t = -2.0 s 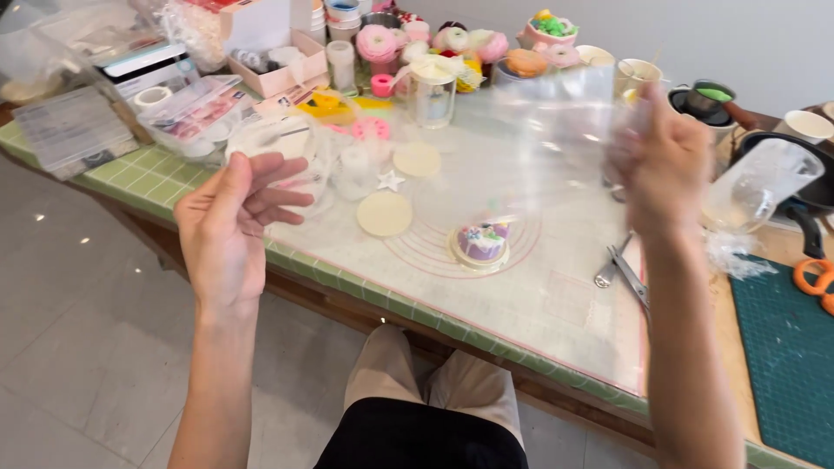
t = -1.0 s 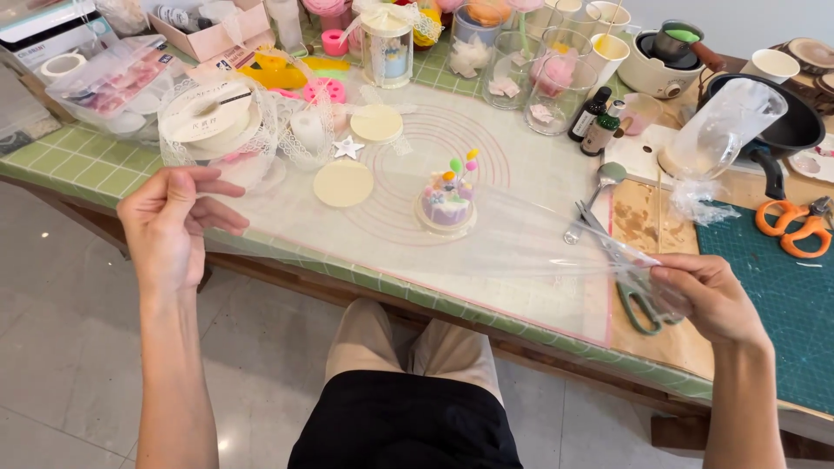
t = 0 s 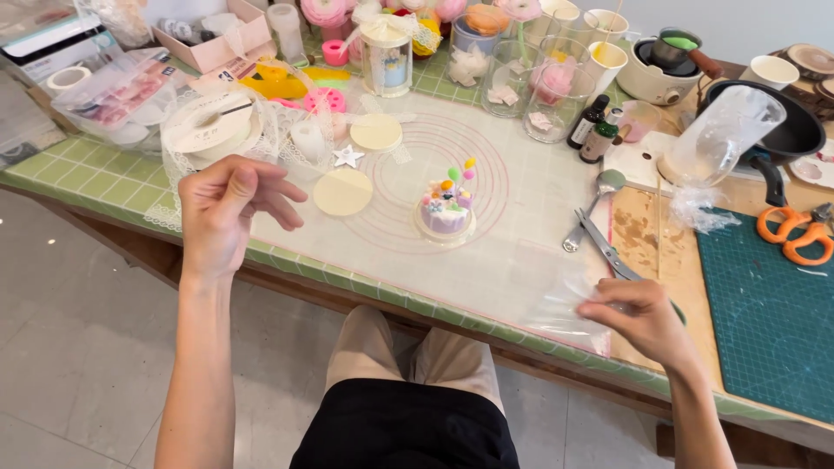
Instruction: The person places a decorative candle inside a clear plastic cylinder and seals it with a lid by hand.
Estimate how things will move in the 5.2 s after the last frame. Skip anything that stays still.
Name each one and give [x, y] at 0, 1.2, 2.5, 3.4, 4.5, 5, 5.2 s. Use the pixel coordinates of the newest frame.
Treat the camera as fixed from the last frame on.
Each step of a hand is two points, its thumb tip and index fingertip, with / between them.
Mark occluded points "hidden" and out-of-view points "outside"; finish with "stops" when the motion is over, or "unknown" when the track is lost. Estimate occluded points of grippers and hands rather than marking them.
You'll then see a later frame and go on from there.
clear plastic sheet: [371, 248] [434, 336] [442, 303] stops
thin clear protective film: [560, 302] [490, 264] [516, 261] [506, 261] [503, 261] [507, 262] hidden
left hand: [247, 168]/[279, 177] [404, 249]/[435, 257] [455, 230]/[463, 246] [450, 227]/[456, 243] [447, 231]/[453, 246] stops
right hand: [584, 313]/[585, 318] [497, 230]/[457, 234] [474, 248]/[474, 231] [468, 248]/[472, 223] [464, 250]/[469, 231] [467, 252]/[477, 236] [469, 244]/[473, 223]

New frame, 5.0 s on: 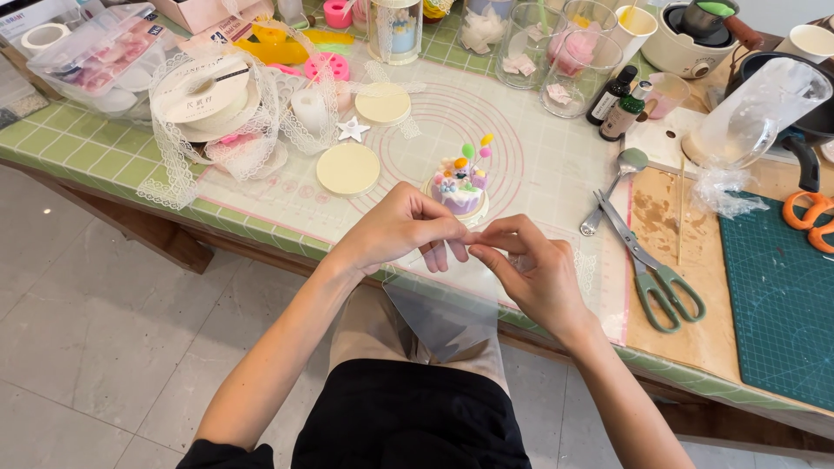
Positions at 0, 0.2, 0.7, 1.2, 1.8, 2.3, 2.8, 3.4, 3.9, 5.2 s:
clear plastic sheet: [446, 306] [447, 304] [446, 304] [449, 303] [447, 305] [447, 305] [446, 310] [430, 313] [375, 333] [327, 290]
thin clear protective film: [521, 262] hidden hidden hidden hidden hidden hidden hidden [380, 292] [433, 309]
left hand: [460, 226]/[466, 242] [464, 232]/[470, 246] [467, 243]/[473, 255] [470, 242]/[474, 256] [465, 239]/[471, 250] [464, 241]/[473, 252] [460, 235]/[466, 248] [437, 226]/[446, 243] [339, 227]/[346, 242] [229, 199]/[241, 208]
right hand: [479, 251]/[490, 234] [482, 242]/[486, 220] [501, 236]/[487, 228] [491, 243]/[490, 232] [493, 239]/[496, 227] [486, 239]/[488, 231] [492, 252]/[495, 248] [450, 256]/[454, 249] [386, 314]/[385, 313] [481, 302]/[479, 302]

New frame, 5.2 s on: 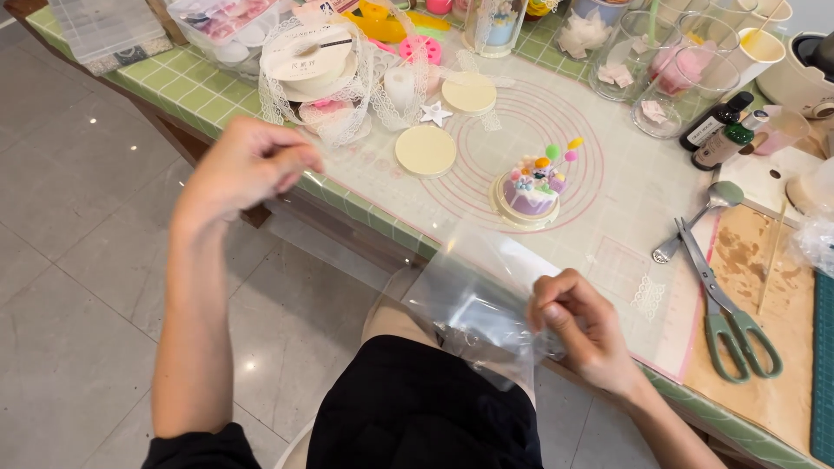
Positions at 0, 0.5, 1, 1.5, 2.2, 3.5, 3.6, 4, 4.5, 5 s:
clear plastic sheet: [391, 267] [366, 234] [390, 149] [502, 60] [515, 103] [484, 305] [484, 307] [470, 308] [475, 311] [464, 289]
thin clear protective film: [493, 306] [556, 288] [710, 301] outside outside [659, 286] [647, 280] [602, 287] [687, 257] outside
left hand: [317, 162]/[326, 172] [246, 115]/[254, 128] [235, 16]/[249, 36] outside outside [548, 311]/[553, 274] [564, 297]/[560, 287] [526, 253]/[516, 279] [504, 241]/[496, 261] [453, 203]/[450, 226]
right hand: [545, 309]/[543, 309] [628, 296]/[619, 295] [743, 334]/[737, 353] outside [775, 243]/[774, 259] [578, 291]/[613, 301] [573, 289]/[590, 295] [559, 280]/[587, 300] [626, 255]/[644, 259] [828, 259]/outside

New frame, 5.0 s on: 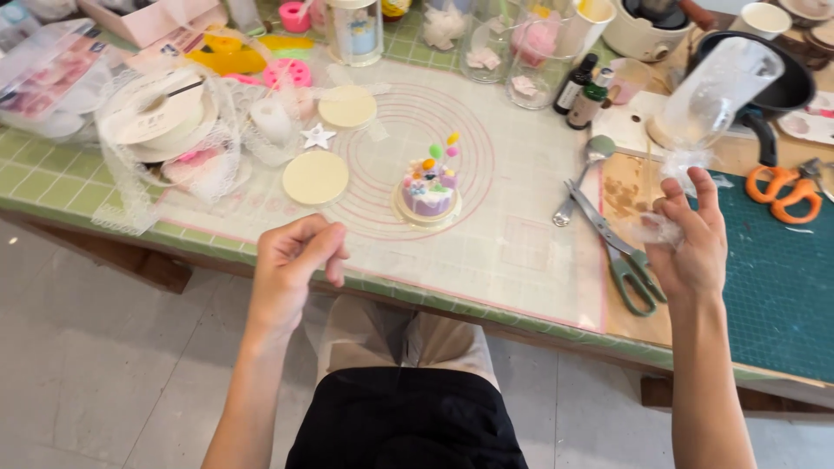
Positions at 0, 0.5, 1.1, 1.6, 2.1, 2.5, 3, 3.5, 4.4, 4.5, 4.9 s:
clear plastic sheet: [371, 313] [358, 298] [331, 261] [350, 298] [359, 278] [369, 271] [246, 371] [340, 239] [368, 260] [368, 253] [352, 254]
thin clear protective film: [661, 229] [688, 212] [677, 180] [645, 192] [640, 205] stops
left hand: [336, 231]/[341, 254] [297, 202]/[308, 222] [178, 168]/[202, 193] [186, 148]/[209, 169] [194, 148]/[217, 173] [200, 129]/[224, 156] outside [307, 223]/[312, 243] [330, 238]/[348, 236] [324, 236]/[313, 226] [302, 245]/[319, 237]
right hand: [676, 190]/[691, 170] [729, 181]/[704, 203] [670, 195]/[668, 185] [658, 197]/[654, 174] [656, 192]/[675, 178] [533, 413]/[490, 430] [408, 329]/[364, 275] [389, 217]/[378, 179] [420, 235]/[379, 229] [413, 237]/[377, 231] [426, 214]/[402, 182]

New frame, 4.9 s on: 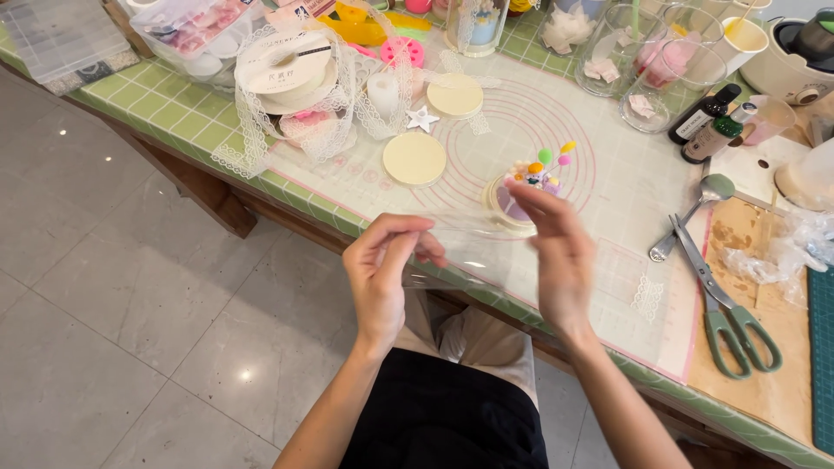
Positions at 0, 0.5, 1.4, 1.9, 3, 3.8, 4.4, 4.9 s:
clear plastic sheet: [456, 251] [443, 239] [428, 234] [431, 245] [421, 257] [419, 252] [422, 257] [702, 162]
left hand: [410, 232]/[428, 227] [417, 262]/[409, 237] [439, 253]/[450, 246] [435, 248]/[444, 230] [436, 253]/[443, 237] [407, 242]/[436, 243] [406, 251]/[433, 256] [668, 247]/[671, 235]
right hand: [536, 228]/[521, 190] [497, 240]/[481, 241] [481, 267]/[473, 213] [471, 260]/[456, 224] [462, 259]/[452, 220] [462, 255]/[452, 224] [472, 259]/[465, 227] [775, 279]/[774, 273]

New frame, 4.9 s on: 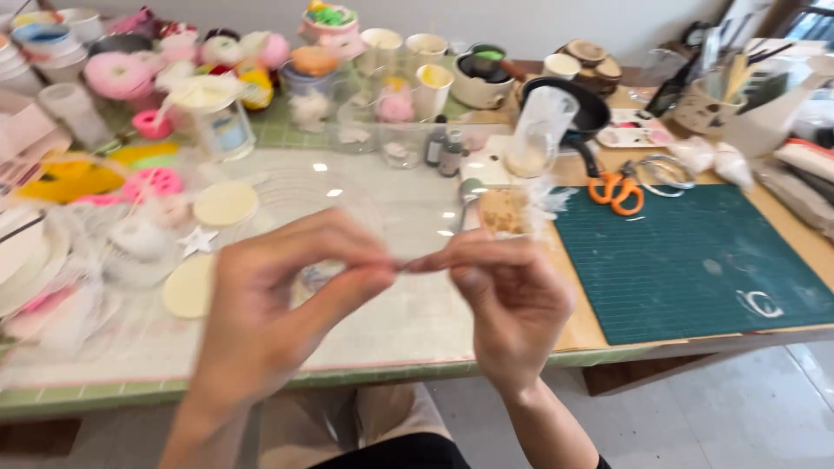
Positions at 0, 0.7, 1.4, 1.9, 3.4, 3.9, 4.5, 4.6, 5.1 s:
clear plastic sheet: [378, 208] [353, 79] [363, 74] [322, 141] [353, 184] [361, 189] [363, 168] [352, 178] [372, 190]
left hand: [383, 279]/[382, 269] [333, 120]/[327, 116] [295, 108]/[256, 53] [308, 165]/[258, 94] [336, 176]/[339, 184] [322, 167]/[327, 187] [211, 102]/[225, 125] [313, 75]/[304, 70] [383, 127]/[352, 152]
right hand: [463, 267]/[460, 263] [391, 144]/[387, 130] [394, 131]/[381, 125] [424, 181]/[385, 167] [400, 218]/[393, 194] [410, 155]/[410, 162] [408, 147]/[401, 139] [397, 149]/[390, 139] [408, 132]/[407, 146]

